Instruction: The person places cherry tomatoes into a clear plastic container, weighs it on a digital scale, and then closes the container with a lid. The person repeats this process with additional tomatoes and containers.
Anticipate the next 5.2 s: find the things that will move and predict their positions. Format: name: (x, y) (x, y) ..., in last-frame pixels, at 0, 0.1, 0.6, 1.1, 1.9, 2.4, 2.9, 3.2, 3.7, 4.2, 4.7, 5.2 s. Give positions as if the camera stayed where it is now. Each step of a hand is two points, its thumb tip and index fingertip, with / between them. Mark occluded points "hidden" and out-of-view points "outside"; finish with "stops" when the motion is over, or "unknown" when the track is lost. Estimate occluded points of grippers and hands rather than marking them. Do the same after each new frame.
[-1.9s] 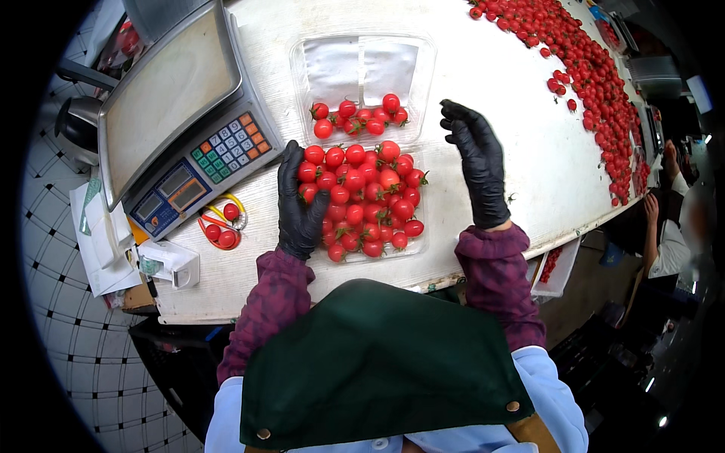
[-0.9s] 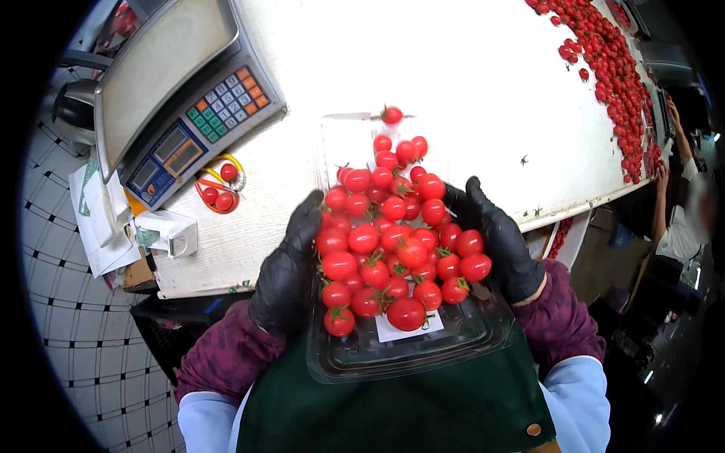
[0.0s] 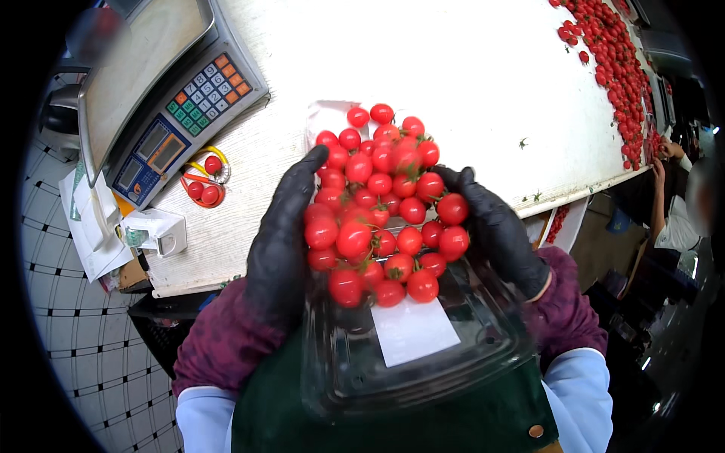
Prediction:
clear plastic clamshell container of cherry tomatoes: (391, 249) (387, 247) (377, 230) (377, 236) (377, 238) (377, 238) (377, 238) (377, 238) (377, 238) (377, 238) (377, 238) (378, 231)
red cherry tomato: hidden hidden hidden (426, 166) (426, 166) (413, 168) (445, 193) (423, 220) hidden hidden hidden hidden
red cherry tomato: hidden hidden hidden hidden hidden hidden hidden hidden hidden (429, 166) (414, 193) hidden
left hand: (302, 179)/(321, 150) (297, 189)/(318, 164) (299, 190)/(311, 167) (318, 230)/(320, 186) (325, 198)/(323, 165) (317, 212)/(312, 169) (316, 206)/(314, 174) (323, 238)/(316, 212) (302, 218)/(307, 194) (325, 247)/(337, 214) (331, 226)/(333, 198) (298, 240)/(301, 238)
right hand: (466, 170)/(425, 170) (451, 187)/(412, 196) (443, 210)/(420, 201) (426, 235)/(422, 205) (429, 223)/(421, 188) (416, 184)/(402, 149) (445, 202)/(437, 175) (427, 238)/(423, 209) (411, 217)/(404, 183) (392, 253)/(371, 230) (416, 213)/(406, 174) (415, 123)/(417, 120)

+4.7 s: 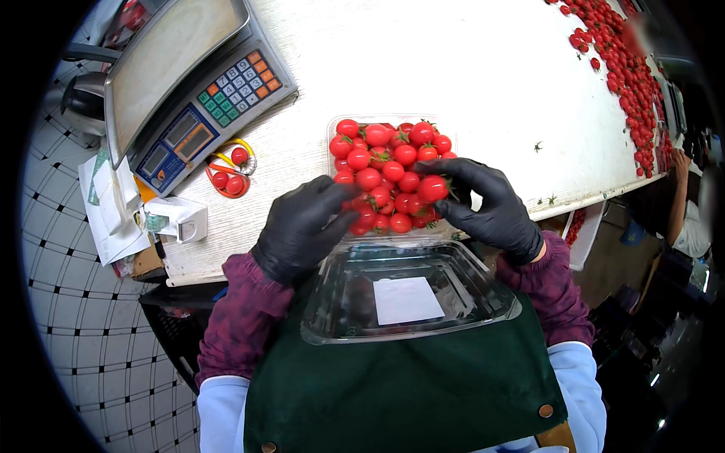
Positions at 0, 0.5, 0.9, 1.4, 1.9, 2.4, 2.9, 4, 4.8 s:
clear plastic clamshell container of cherry tomatoes: (399, 230) (397, 226) (294, 178) (172, 44) stops
left hand: (353, 218)/(356, 190) (319, 232)/(322, 232) (180, 173)/(219, 150) (207, 168)/(235, 143) (382, 205)/(366, 142) (420, 133)/(430, 138) (462, 99)/(463, 108) (457, 40)/(462, 18) (453, 39)/(462, 18)
right hand: (435, 205)/(426, 168) (435, 124)/(436, 122) (412, 45)/(422, 55) outside/(298, 1) (357, 227)/(350, 215) (418, 206)/(421, 200) (563, 47)/(571, 41) (623, 234)/(622, 234) (626, 78)/(620, 80)

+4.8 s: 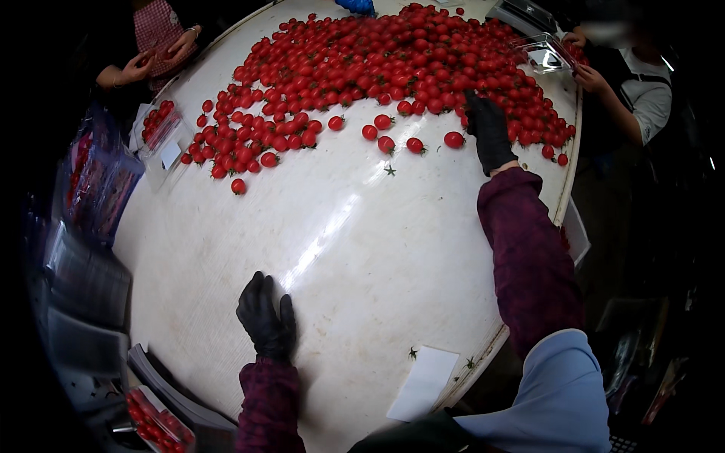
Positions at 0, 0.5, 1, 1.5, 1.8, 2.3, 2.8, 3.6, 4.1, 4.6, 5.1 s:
red cherry tomato with green stem: hidden hidden hidden hidden (313, 133) (384, 188) (473, 273) hidden hidden hidden hidden
handful of red cherry tomatoes: hidden hidden (355, 120) (368, 148) (378, 169) (398, 213) (492, 284) (578, 245) (388, 206) (364, 177) (344, 152)
left hand: (282, 301)/(268, 279) (286, 301)/(269, 279) (289, 301)/(273, 279) (292, 300)/(273, 279) (293, 301)/(274, 279) (285, 294)/(269, 274) (276, 288)/(264, 271) (269, 288)/(260, 273) (290, 292)/(273, 275) (296, 296)/(278, 276) (296, 297)/(278, 278)
right hand: (463, 96)/(461, 102) (389, 125)/(389, 110) (342, 128)/(353, 128) (328, 144)/(331, 128) (312, 144)/(311, 125) (398, 179)/(374, 178) (456, 285)/(477, 261) (578, 237)/(575, 229) (368, 184)/(364, 188) (308, 140)/(319, 131) (296, 126)/(292, 114)

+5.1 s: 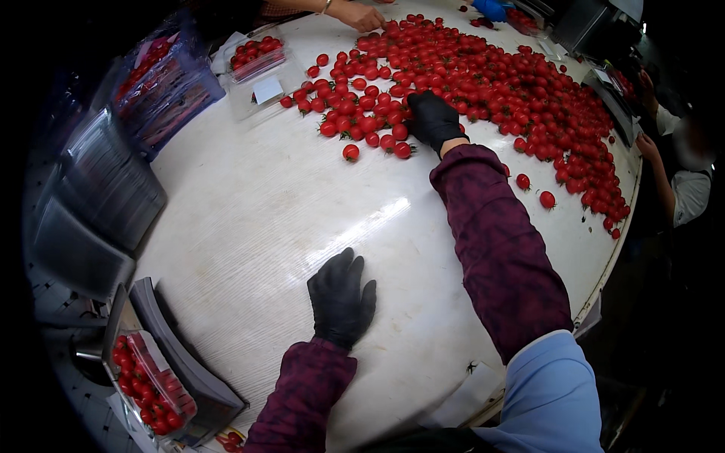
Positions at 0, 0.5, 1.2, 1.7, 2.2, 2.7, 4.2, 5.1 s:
clear plastic clamshell container of cherry tomatoes: (147, 383) (147, 383) (147, 383) (147, 383) (147, 383) (147, 383) (147, 383) (136, 396)
handful of red cherry tomatoes: (467, 162) (451, 137) (401, 125) (391, 170) (375, 241) (151, 403) hidden hidden
left hand: (368, 285)/(360, 260) (368, 284)/(359, 259) (371, 284)/(360, 259) (370, 284)/(360, 258) (371, 276)/(357, 253) (342, 418)/(330, 401) (313, 444)/(304, 439) (147, 419)/(144, 400)
right hand: (411, 118)/(410, 105) (436, 113)/(434, 113) (390, 102)/(384, 102) (357, 147)/(350, 140) (378, 202)/(336, 204) (166, 414)/(133, 392) (86, 366)/(81, 334) (167, 350)/(173, 348)

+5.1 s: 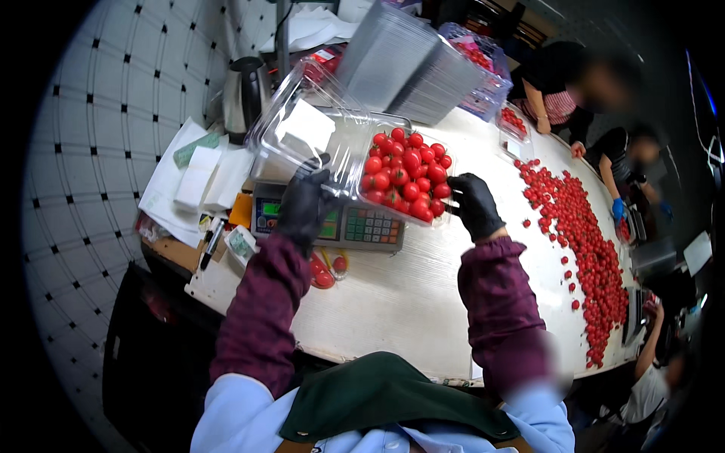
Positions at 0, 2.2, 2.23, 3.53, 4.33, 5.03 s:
clear plastic clamshell container of cherry tomatoes: (360, 156) (380, 291) (381, 290) (385, 298) (377, 316) (410, 293)
red cherry tomato: hidden hidden hidden hidden (537, 215) (518, 258)
left hand: (323, 171)/(330, 164) (380, 328)/(362, 291) (380, 328)/(361, 291) (381, 332)/(360, 298) (387, 326)/(367, 298) (400, 329)/(379, 287)
right hand: (454, 179)/(452, 181) (411, 300)/(408, 283) (411, 302)/(408, 284) (524, 252)/(516, 249) (533, 213)/(537, 212) (481, 306)/(485, 295)

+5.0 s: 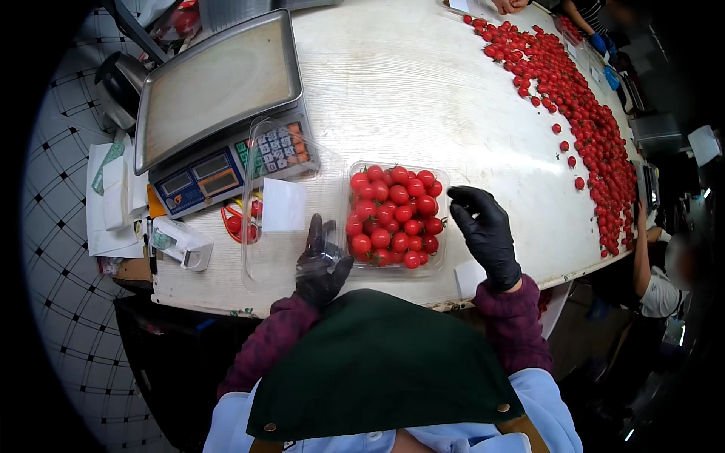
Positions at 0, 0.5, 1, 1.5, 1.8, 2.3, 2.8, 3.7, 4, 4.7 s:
clear plastic clamshell container of cherry tomatoes: (351, 215) (393, 218) (381, 223) (303, 186) (206, 87) (206, 87) (206, 87) (212, 82) (239, 107) (196, 64)
red cherry tomato: (495, 135) (469, 203) (437, 187) (394, 166) (360, 152) (371, 237) (361, 257) hidden hidden hidden
left hand: (354, 261)/(317, 216) (430, 261)/(447, 234) (385, 282)/(399, 257) (304, 249)/(245, 191) (216, 166)/(186, 139) (341, 245)/(336, 224) (332, 238)/(328, 219) (181, 103)/(206, 92) (171, 136)/(194, 121) (180, 208)/(199, 201)
right hand: (450, 212)/(452, 196) (466, 165)/(445, 168) (436, 212)/(440, 216) (387, 205)/(384, 181) (341, 119)/(330, 118) (376, 224)/(359, 234) (369, 239)/(361, 245) (543, 263)/(531, 250) (418, 172)/(390, 149) (236, 123)/(232, 123)

